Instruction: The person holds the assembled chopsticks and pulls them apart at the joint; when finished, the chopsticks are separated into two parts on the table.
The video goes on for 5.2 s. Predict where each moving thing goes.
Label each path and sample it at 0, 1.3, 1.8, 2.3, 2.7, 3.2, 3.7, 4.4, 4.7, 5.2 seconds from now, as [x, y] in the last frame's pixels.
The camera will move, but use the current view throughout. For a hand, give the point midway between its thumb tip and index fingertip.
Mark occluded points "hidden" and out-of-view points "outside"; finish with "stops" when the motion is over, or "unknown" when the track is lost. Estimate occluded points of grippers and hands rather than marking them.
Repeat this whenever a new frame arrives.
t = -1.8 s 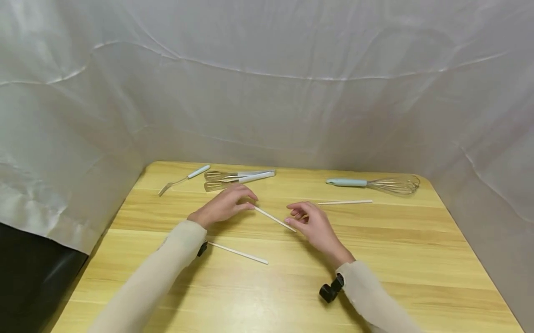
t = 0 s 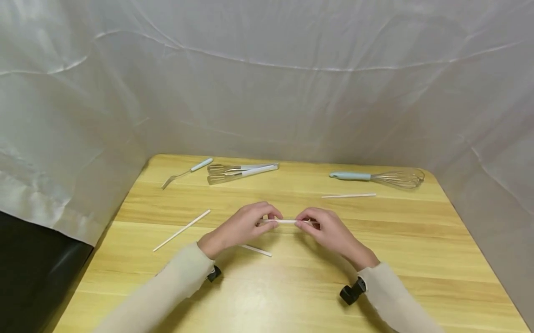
white chopstick handle half: [274, 221] [282, 229] [282, 231] [257, 220] [238, 213] [245, 208] [250, 210] stops
white chopstick tip half: [304, 222] [312, 231] [312, 232] [342, 227] [363, 224] [362, 220] [355, 220] stops
left hand: [282, 221] [292, 232] [291, 234] unknown
right hand: [297, 224] [303, 234] [303, 236] unknown

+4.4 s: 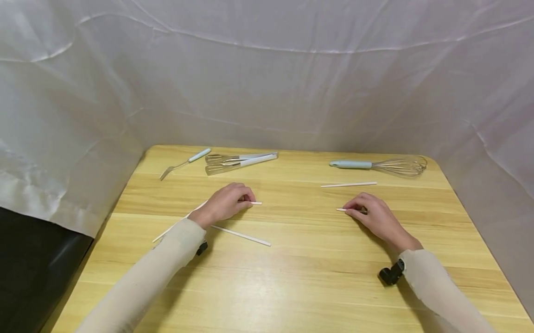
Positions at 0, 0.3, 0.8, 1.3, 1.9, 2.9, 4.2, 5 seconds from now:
white chopstick handle half: [255, 240] [255, 240] [255, 240] [259, 241] [267, 246] [266, 234] [278, 223] [283, 218]
white chopstick tip half: [225, 230] [225, 230] [225, 230] [229, 239] [233, 258] [262, 254] [310, 231] [312, 223]
left hand: [255, 204] [252, 202] [243, 218] [243, 240] [262, 248] [268, 243] [282, 225] [292, 220]
right hand: [346, 210] [346, 210] [346, 210] [346, 210] [346, 210] [346, 210] [318, 208] [303, 225]

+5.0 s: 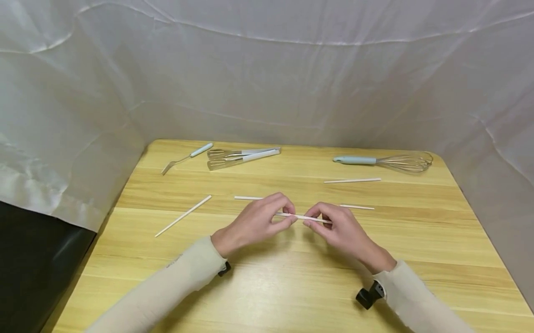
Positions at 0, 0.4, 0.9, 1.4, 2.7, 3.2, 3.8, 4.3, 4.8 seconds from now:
white chopstick handle half: [286, 215] [286, 218] [286, 221] [286, 222] [261, 200] [236, 195] [249, 202] stops
white chopstick tip half: [316, 220] [317, 221] [317, 224] [317, 224] [340, 206] [379, 207] [366, 212] [361, 213] [359, 213]
left hand: [295, 217] [296, 220] [294, 224] [293, 225] [268, 206] [244, 196] [255, 204] stops
right hand: [307, 222] [307, 223] [307, 227] [310, 228] [336, 213] [372, 208] [360, 212] [355, 213] [354, 213]

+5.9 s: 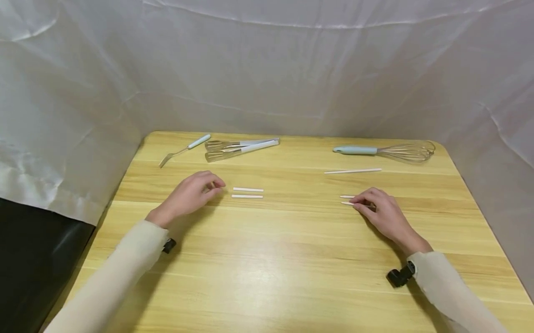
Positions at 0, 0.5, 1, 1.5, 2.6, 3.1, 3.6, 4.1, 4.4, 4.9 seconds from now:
white chopstick handle half: [196, 198] [196, 198] [199, 197] [195, 194] [197, 207] [241, 211] [281, 211] [285, 211] stops
white chopstick tip half: [168, 219] [168, 219] [173, 221] [185, 224] [226, 212] [271, 216] [308, 215] [315, 217] stops
left hand: [225, 189] [193, 200] [194, 204] [196, 205] [210, 210] [253, 214] [290, 212] [295, 214] stops
right hand: [353, 204] [353, 204] [353, 204] [354, 204] [353, 203] [334, 197] [303, 215] [306, 218] [306, 218] [311, 217]

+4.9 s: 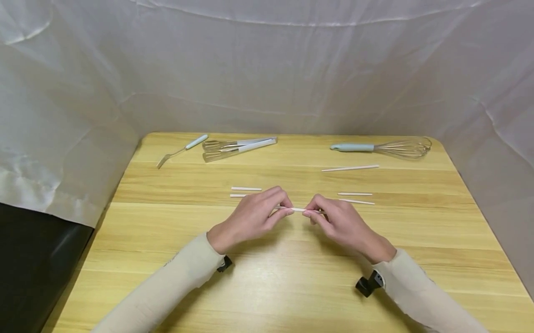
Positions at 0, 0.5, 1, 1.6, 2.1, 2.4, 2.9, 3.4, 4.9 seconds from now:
white chopstick handle half: [284, 208] [251, 190] [247, 196] [247, 203] stops
white chopstick tip half: [314, 212] [347, 203] [353, 202] [350, 208] stops
white chopstick handle half: [365, 167] [365, 167] [365, 167] [365, 167] [365, 167] [365, 167] [365, 167] [364, 166] [319, 173]
white chopstick tip half: [336, 169] [336, 169] [336, 169] [336, 169] [336, 169] [336, 169] [336, 169] [336, 169] [339, 203]
left hand: [292, 211] [259, 193] [253, 199] [252, 205] stops
right hand: [308, 215] [342, 206] [351, 203] [348, 209] [348, 210] [348, 211] [354, 188] [358, 167] [328, 189]

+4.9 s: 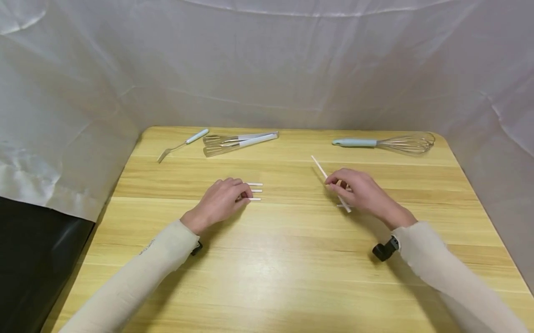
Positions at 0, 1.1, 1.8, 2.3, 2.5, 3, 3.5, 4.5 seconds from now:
white chopstick handle half: [321, 169] [290, 206] [277, 212] [277, 209] [279, 211] [280, 209] [256, 194] [246, 204]
white chopstick tip half: [341, 199] [320, 205] [306, 214] [310, 212] [311, 212] [311, 211] [342, 195] [361, 215]
left hand: [252, 200] [253, 200] [281, 214] [283, 212] [287, 214] [290, 212] [264, 197] [252, 205]
right hand: [330, 185] [305, 207] [294, 217] [304, 214] [306, 215] [304, 214] [334, 198] [356, 215]

